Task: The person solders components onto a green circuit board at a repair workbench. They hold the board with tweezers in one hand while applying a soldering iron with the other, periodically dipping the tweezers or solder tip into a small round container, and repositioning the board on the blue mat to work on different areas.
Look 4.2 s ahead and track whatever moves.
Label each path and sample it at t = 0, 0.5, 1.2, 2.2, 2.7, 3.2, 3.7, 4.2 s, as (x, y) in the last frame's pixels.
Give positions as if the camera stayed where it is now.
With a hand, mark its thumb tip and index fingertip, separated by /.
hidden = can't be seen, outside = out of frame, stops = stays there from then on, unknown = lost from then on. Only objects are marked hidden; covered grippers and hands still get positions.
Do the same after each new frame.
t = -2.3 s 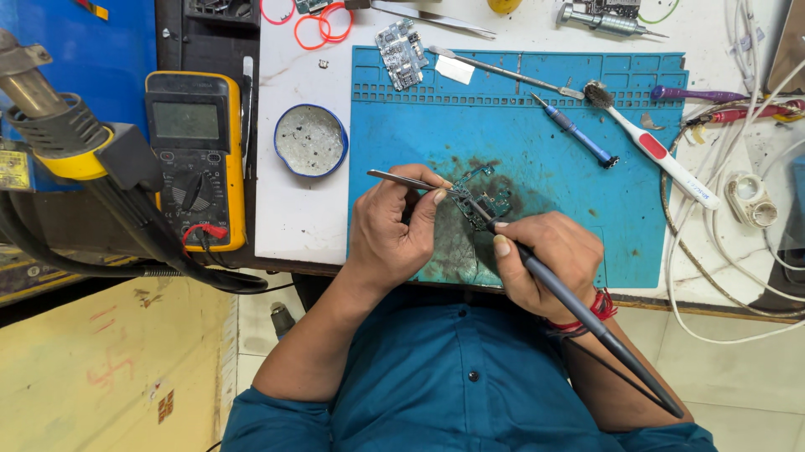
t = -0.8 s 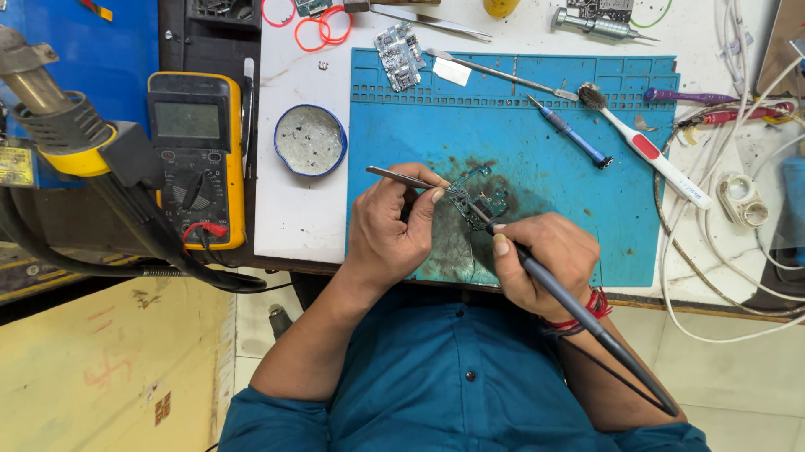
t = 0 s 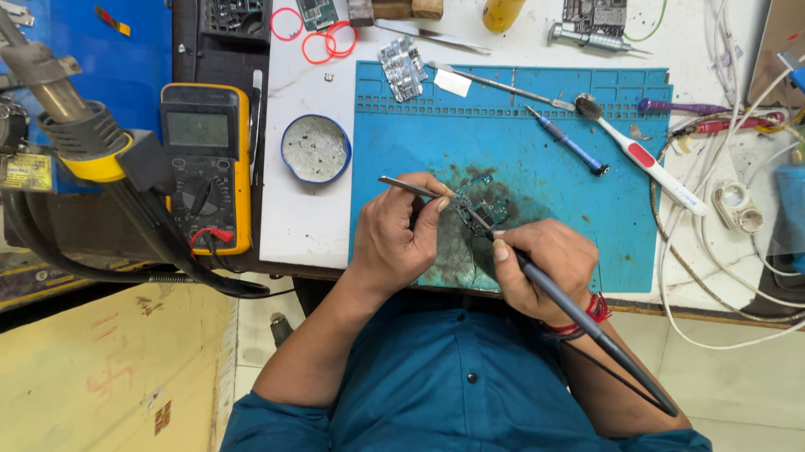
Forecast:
grey soldering iron: (552, 291) (558, 291) (561, 287) (556, 288) (556, 292) (556, 291) (555, 292) (538, 251)
metal tweezers: (418, 190) (421, 195) (430, 201) (432, 201) (420, 196) stops
left hand: (445, 195)/(441, 187) (448, 202)/(443, 193) (452, 208)/(450, 199) (452, 210)/(449, 197) (445, 202)/(442, 192) stops
right hand: (500, 238)/(503, 237) (507, 237)/(511, 238) (508, 234)/(514, 236) (506, 235)/(509, 234) (505, 238)/(508, 236) (505, 235)/(508, 234) (504, 235)/(507, 233) (508, 208)/(517, 191)

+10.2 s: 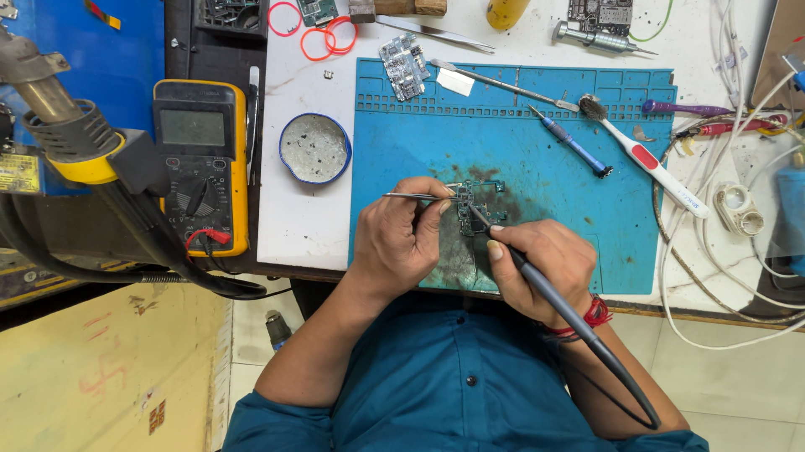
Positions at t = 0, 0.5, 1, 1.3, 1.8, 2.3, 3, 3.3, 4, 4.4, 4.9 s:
grey soldering iron: (543, 288) (542, 289) (541, 289) (551, 284) (549, 288) (548, 288) (548, 268) (555, 286) stops
right hand: (494, 239)/(499, 230) (495, 240)/(499, 232) (492, 243)/(498, 234) (503, 238)/(512, 230) (494, 240)/(502, 234) (494, 239)/(502, 233) (493, 228)/(512, 213) (498, 235)/(507, 236) stops

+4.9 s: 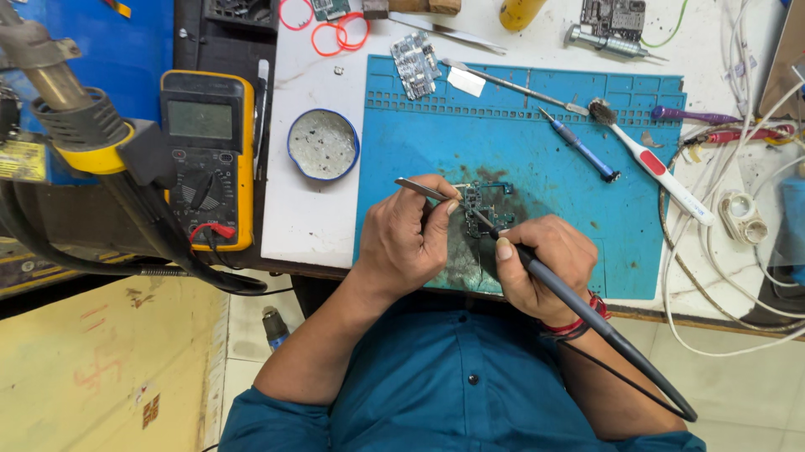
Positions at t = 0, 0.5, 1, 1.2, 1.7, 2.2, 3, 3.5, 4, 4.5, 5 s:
grey soldering iron: (557, 288) (556, 287) (555, 292) (540, 266) (498, 241) (506, 240) (511, 240) (514, 242) (543, 269) (551, 293) (547, 294)
metal tweezers: (429, 192) (429, 192) (426, 193) (424, 191) (263, 192) (284, 163) (279, 160) (261, 176) (396, 202) (411, 207) (411, 210)
green circuit board: (475, 208) (475, 208) (475, 208) (478, 208) (456, 205) (456, 206) (458, 205) (458, 204) (469, 202) stops
left hand: (453, 200)/(450, 189) (451, 200)/(447, 189) (452, 198)/(447, 189) (450, 198)/(446, 188) (308, 177)/(291, 169) (309, 155)/(298, 146) (311, 151)/(299, 144) (299, 163)/(284, 159) (426, 202)/(421, 193) (436, 207)/(433, 199) (437, 208)/(434, 200)
right hand: (501, 236)/(511, 238) (503, 235)/(511, 235) (502, 237)/(510, 235) (507, 222)/(515, 210) (467, 223)/(480, 182) (466, 225)/(486, 185) (472, 226)/(498, 190) (480, 221)/(499, 189) (509, 226)/(516, 211) (501, 245)/(511, 240) (492, 245)/(505, 241)

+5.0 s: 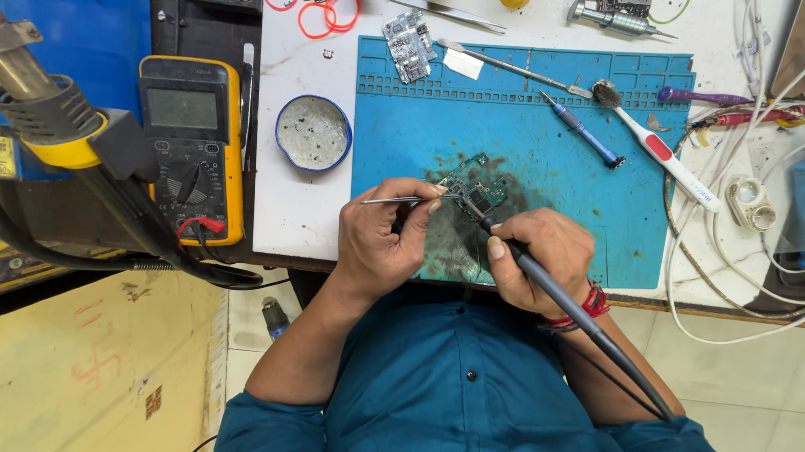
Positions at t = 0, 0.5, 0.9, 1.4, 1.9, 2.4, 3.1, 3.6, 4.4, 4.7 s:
grey soldering iron: (547, 284) (546, 283) (563, 273) stops
right hand: (492, 234)/(505, 230) (492, 235)/(504, 231) (509, 227)/(518, 220) (499, 221)/(506, 223) stops

